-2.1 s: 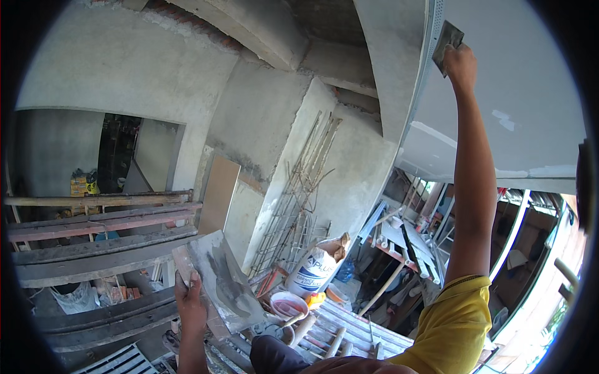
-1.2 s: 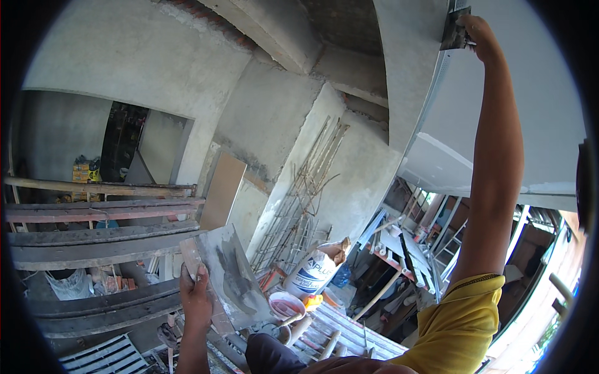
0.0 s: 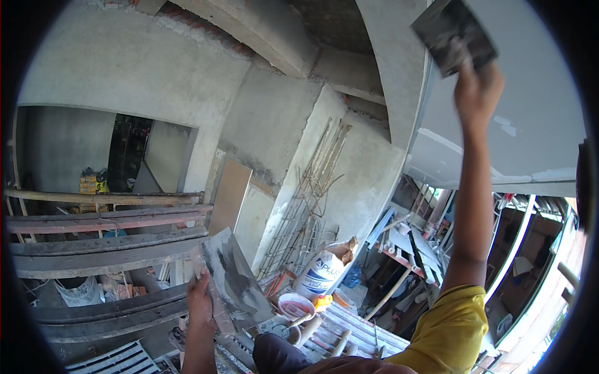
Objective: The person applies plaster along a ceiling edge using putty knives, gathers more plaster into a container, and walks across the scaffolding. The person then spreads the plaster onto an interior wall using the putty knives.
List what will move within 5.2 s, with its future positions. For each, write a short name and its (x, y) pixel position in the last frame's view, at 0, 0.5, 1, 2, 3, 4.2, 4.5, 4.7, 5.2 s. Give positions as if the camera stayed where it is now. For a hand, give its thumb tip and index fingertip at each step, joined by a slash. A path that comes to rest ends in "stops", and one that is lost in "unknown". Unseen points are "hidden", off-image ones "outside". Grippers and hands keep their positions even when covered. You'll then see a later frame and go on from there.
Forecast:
small metal putty knife: (453, 36) (272, 254) (259, 273) (270, 283) (295, 275) (445, 77) (440, 65) (438, 63) (433, 59)
wide plaster-covered putty knife with wooden grip: (230, 280) (236, 295) (232, 296) (248, 291) (260, 292) (230, 328) stops
left hand: (204, 271)/(208, 264) (213, 282)/(226, 272) (209, 286)/(219, 275) (230, 290)/(214, 279) (244, 283)/(254, 281) (209, 310)/(207, 308) (208, 317)/(207, 315) stops
right hand: (457, 52)/(456, 40) (291, 265)/(268, 261) (279, 287)/(260, 282) (275, 283)/(265, 279) (303, 285)/(294, 271) (446, 83)/(446, 76) (443, 70)/(444, 65) (440, 67)/(442, 63) (437, 63)/(436, 64)

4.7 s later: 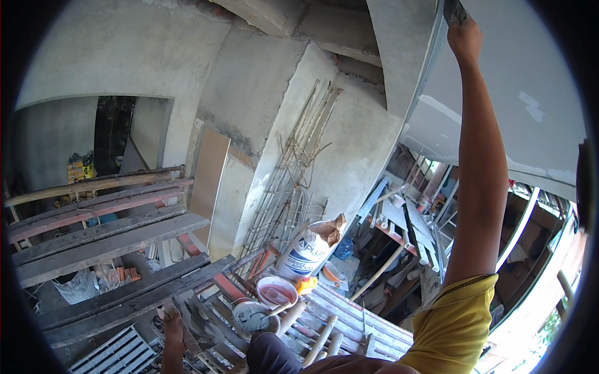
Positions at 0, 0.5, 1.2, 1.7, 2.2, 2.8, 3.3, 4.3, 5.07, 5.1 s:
small metal putty knife: (454, 11) (447, 6) (439, 11) (452, 42) (255, 254) (266, 257) (456, 34) (436, 18) (446, 25) (445, 24)
wide plaster-covered putty knife with wooden grip: (197, 325) (197, 321) (198, 320) (197, 322) (212, 317) (218, 268) (175, 315) (174, 329) (176, 333) (177, 334)
left hand: (175, 312)/(176, 308) (177, 311)/(177, 310) (178, 311)/(179, 310) (180, 311)/(181, 309) (197, 307)/(209, 302) (196, 266)/(181, 246) (158, 310)/(150, 303) (157, 323)/(149, 319) stops
right hand: (456, 16)/(459, 13) (453, 10)/(451, 12) (437, 24)/(437, 9) (450, 52)/(453, 46) (284, 259)/(256, 245) (288, 269)/(266, 262) (461, 41)/(459, 36) (443, 26)/(442, 28) (449, 31)/(449, 22) (450, 30)/(450, 23)

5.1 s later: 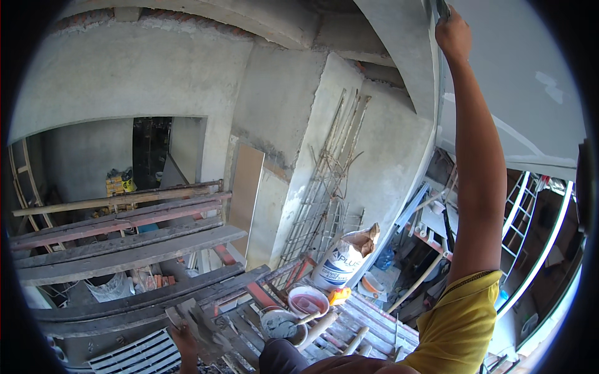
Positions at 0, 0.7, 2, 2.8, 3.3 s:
small metal putty knife: (442, 9) (438, 3) outside (451, 32) (445, 30)
right hand: (448, 14)/(446, 7) (441, 8)/(440, 1) outside (452, 29)/(455, 31) (446, 22)/(447, 26)

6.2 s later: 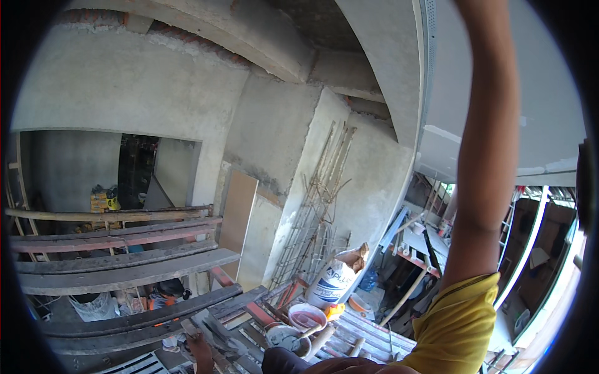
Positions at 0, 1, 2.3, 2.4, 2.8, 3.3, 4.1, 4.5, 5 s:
small metal putty knife: hidden (251, 326) (285, 311) (271, 320) (276, 321) (274, 329) (282, 331) (282, 318) (273, 323)
wide plaster-covered putty knife with wooden grip: (212, 337) (208, 333) (239, 331) (234, 339) (234, 326) (249, 335) (259, 331) (231, 343) (234, 328)
left hand: (199, 331)/(195, 329) (192, 330)/(190, 326) (228, 322)/(229, 320) (227, 328)/(234, 327) (223, 319)/(228, 317) (235, 328)/(226, 325) (257, 341)/(264, 333) (217, 332)/(219, 330) (221, 320)/(222, 317)
right hand: outside (258, 331)/(252, 321) (287, 318)/(286, 309) (277, 329)/(274, 316) (283, 328)/(278, 319) (281, 328)/(274, 327) (287, 327)/(278, 324) (284, 330)/(282, 323) (277, 339)/(274, 332)

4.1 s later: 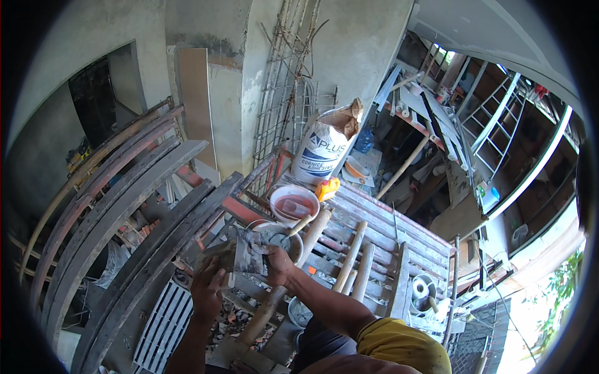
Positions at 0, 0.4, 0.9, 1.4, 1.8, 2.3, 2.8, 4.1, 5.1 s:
small metal putty knife: (250, 252) (245, 234) (240, 238) (238, 267) hidden hidden hidden (312, 303) (306, 307)
wide plaster-covered putty knife with wooden grip: (215, 265) (198, 277) (187, 266) (171, 255) (159, 264) (159, 262) (163, 266) (198, 281) (199, 283)
left hand: (218, 279)/(221, 268) (177, 270)/(182, 264) (165, 264)/(171, 253) (164, 255)/(156, 256) (147, 261)/(140, 264) (144, 261)/(145, 266) (145, 265)/(149, 267) (193, 273)/(183, 269) (194, 276)/(185, 271)
right hand: (255, 244)/(242, 243) (250, 252)/(246, 243) (248, 261)/(243, 251) (245, 274)/(244, 268) (221, 272)/(219, 270) (220, 265)/(220, 262) (228, 251)/(228, 243) (319, 299)/(316, 295) (316, 299)/(308, 298)

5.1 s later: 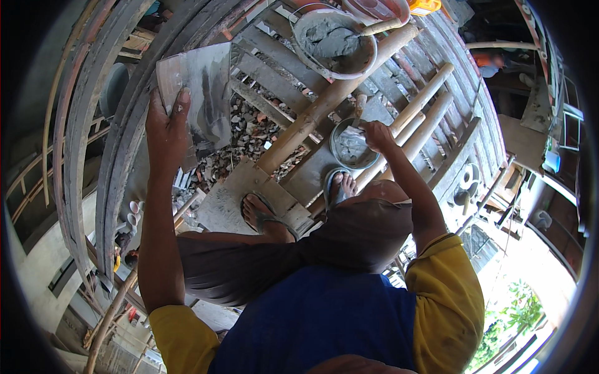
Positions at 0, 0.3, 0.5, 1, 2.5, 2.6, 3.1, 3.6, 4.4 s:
small metal putty knife: (353, 137) (350, 140) (345, 142) (356, 144) (270, 53) (268, 52) (305, 35) (303, 8) hidden
wide plaster-covered putty knife with wooden grip: (197, 100) (196, 100) (195, 101) (200, 104) (175, 56) (178, 54) (137, 54) (232, 66) (151, 19)
left hand: (185, 91)/(174, 84) (185, 92)/(173, 85) (184, 93)/(173, 85) (181, 93)/(176, 88) (138, 67)/(159, 50) (140, 66)/(161, 49) (123, 75)/(117, 66) (205, 91)/(197, 67) (114, 47)/(134, 33)
right hand: (369, 132)/(359, 125) (361, 136)/(349, 132) (357, 137)/(346, 134) (367, 138)/(365, 131) (301, 26)/(279, 10) (288, 33)/(266, 19) (317, 30)/(306, 21) (319, 6)/outside (252, 72)/(245, 59)

